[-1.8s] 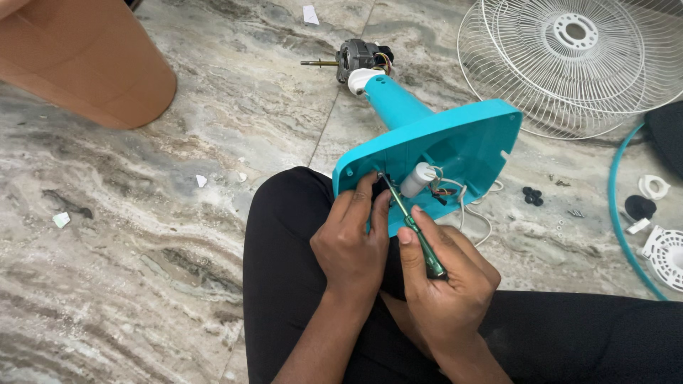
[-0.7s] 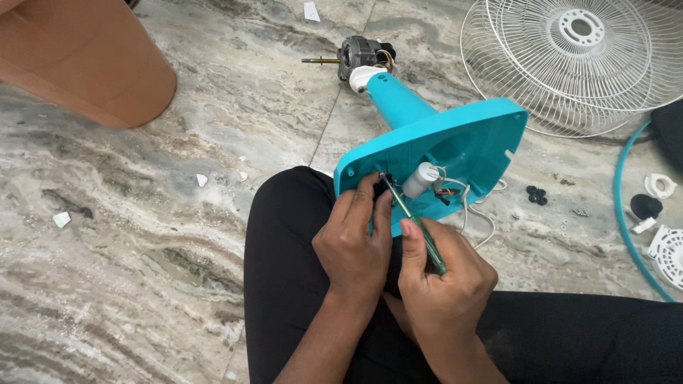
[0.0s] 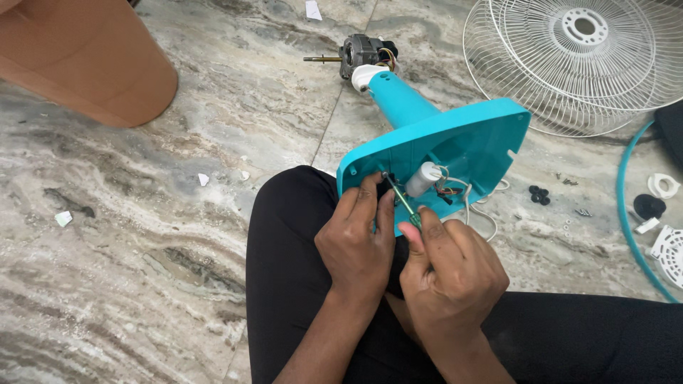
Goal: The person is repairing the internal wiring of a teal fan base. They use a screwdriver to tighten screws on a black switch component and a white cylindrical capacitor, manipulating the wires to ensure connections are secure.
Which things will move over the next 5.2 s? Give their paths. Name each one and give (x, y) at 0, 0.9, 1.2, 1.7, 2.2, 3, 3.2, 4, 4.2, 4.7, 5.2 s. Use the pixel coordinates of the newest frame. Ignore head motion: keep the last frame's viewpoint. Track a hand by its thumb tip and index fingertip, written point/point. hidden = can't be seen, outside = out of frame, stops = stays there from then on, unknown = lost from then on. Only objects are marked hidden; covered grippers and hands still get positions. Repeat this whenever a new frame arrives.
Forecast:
green-handled screwdriver: (413, 218) (415, 225) (411, 219) (405, 206) (422, 226) (421, 223) (419, 224) (409, 213) (406, 209) (402, 200) (415, 222)
right hand: (398, 222)/(422, 207) (401, 220)/(415, 209) (394, 221)/(411, 206) (402, 223)/(409, 202) (406, 221)/(426, 208) (406, 217)/(427, 209) (399, 218)/(421, 209) (404, 215)/(412, 204) (400, 218)/(410, 208) (404, 220)/(404, 204) (397, 225)/(420, 215)

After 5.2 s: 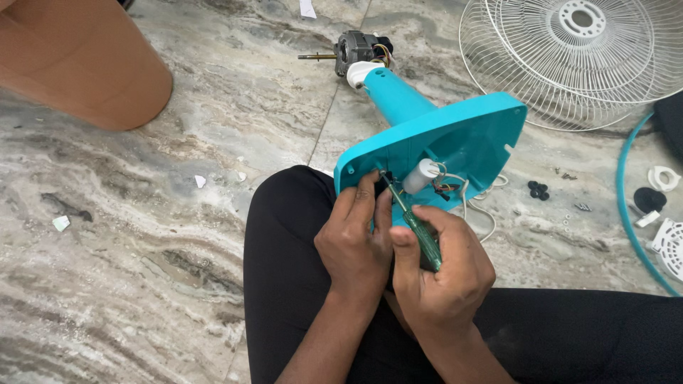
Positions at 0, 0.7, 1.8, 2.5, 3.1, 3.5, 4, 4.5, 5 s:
green-handled screwdriver: (412, 220) (409, 223) (418, 220) (419, 216) (418, 223) (419, 205) (404, 225) (417, 219) (413, 221)
right hand: (393, 223)/(416, 212) (394, 225)/(409, 218) (398, 219)/(424, 212) (421, 216)/(424, 224) (391, 229)/(420, 215) (419, 211)/(421, 209) (380, 235)/(408, 230) (411, 217)/(422, 215) (393, 254)/(422, 206)

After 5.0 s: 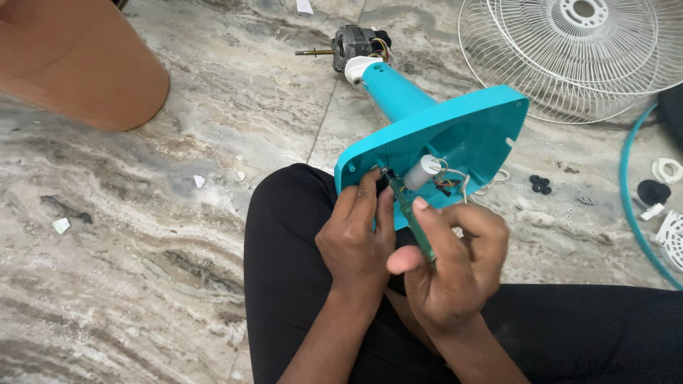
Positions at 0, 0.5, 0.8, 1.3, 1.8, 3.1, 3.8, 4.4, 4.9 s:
green-handled screwdriver: (411, 218) (415, 215) (417, 214) (409, 216) (418, 216) (412, 218) (417, 219) (476, 234) (421, 200)
right hand: (391, 252)/(420, 203) (411, 225)/(443, 226) (398, 240)/(429, 215) (420, 235)/(427, 242) (403, 242)/(432, 230) (402, 241)/(426, 231) (417, 238)/(435, 228) (488, 228)/(508, 196) (385, 181)/(396, 175)

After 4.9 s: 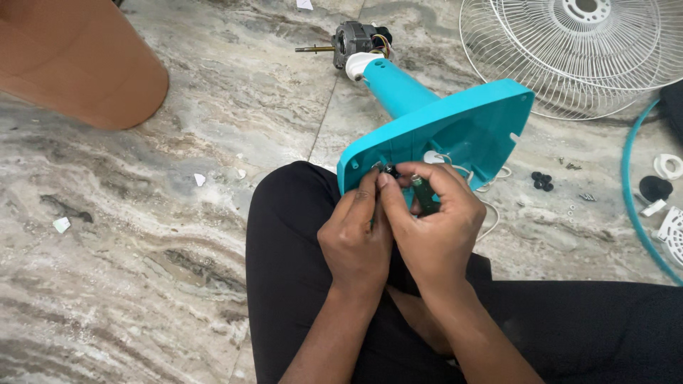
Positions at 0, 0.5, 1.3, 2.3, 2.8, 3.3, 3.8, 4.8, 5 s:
green-handled screwdriver: (424, 195) (418, 196) (417, 197) (428, 202) (464, 206) (566, 210) (568, 206) (550, 203) (551, 203)
small silver screw: (388, 169) (387, 169) (385, 171) (392, 171) (418, 184) (518, 204) hidden hidden hidden
left hand: (387, 187)/(376, 168) (385, 190)/(375, 169) (383, 191)/(376, 170) (386, 189)/(374, 170) (408, 190)/(408, 172) (518, 213)/(524, 195) (530, 207)/(543, 206) (531, 203)/(532, 203) (521, 207)/(530, 205)
right hand: (386, 177)/(398, 170) (387, 174)/(390, 170) (384, 173)/(389, 171) (394, 177)/(399, 170) (426, 189)/(426, 183) (528, 202)/(525, 195) (549, 216)/(552, 214) (534, 209)/(546, 215) (537, 211)/(549, 217)

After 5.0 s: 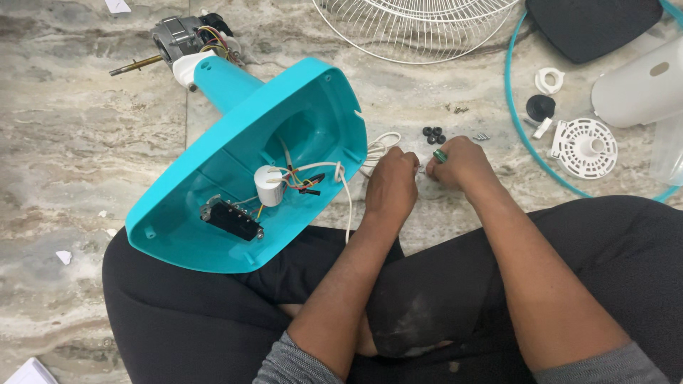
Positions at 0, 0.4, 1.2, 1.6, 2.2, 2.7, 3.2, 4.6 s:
green-handled screwdriver: (439, 157) (437, 159) (438, 155) (441, 138) (443, 126) (338, 225) (326, 235) (304, 266)
teal fan base with motor: (251, 150) (251, 150) (251, 150) (251, 150) (251, 150) (267, 153) (280, 143) (275, 143)
left hand: (406, 173)/(414, 169) (406, 173)/(414, 166) (406, 172)/(414, 167) (412, 170)/(418, 154) (318, 209)/(309, 205) (280, 261)/(224, 241) (262, 242)/(256, 221) (216, 253)/(253, 221)
right hand: (429, 168)/(441, 170) (427, 179)/(438, 177) (427, 172)/(437, 168) (429, 144)/(441, 147) (449, 114)/(452, 122) (336, 231)/(335, 217) (322, 239)/(327, 232) (303, 270)/(303, 254)

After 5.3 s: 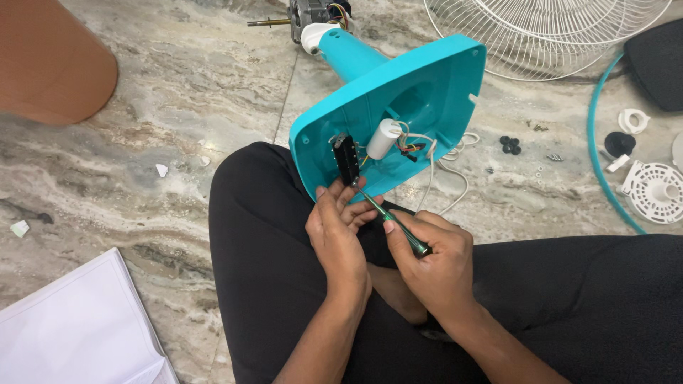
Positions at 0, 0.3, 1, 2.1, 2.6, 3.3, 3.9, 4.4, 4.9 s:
green-handled screwdriver: (393, 222) (385, 222) (387, 220) (373, 206) (373, 201) (376, 207) (387, 213) (375, 205) (382, 220)
left hand: (319, 189)/(341, 177) (343, 190)/(347, 173) (361, 200)/(346, 174) (358, 208)/(344, 173) (354, 204)/(345, 174) (359, 197)/(346, 174) (361, 200)/(343, 176) (352, 202)/(342, 176) (351, 203)/(342, 177)
right hand: (388, 222)/(391, 208) (382, 230)/(386, 209) (386, 218)/(383, 208) (379, 223)/(377, 202) (380, 220)/(380, 201) (383, 225)/(378, 222) (392, 215)/(395, 204) (382, 225)/(379, 219) (372, 223)/(385, 212)

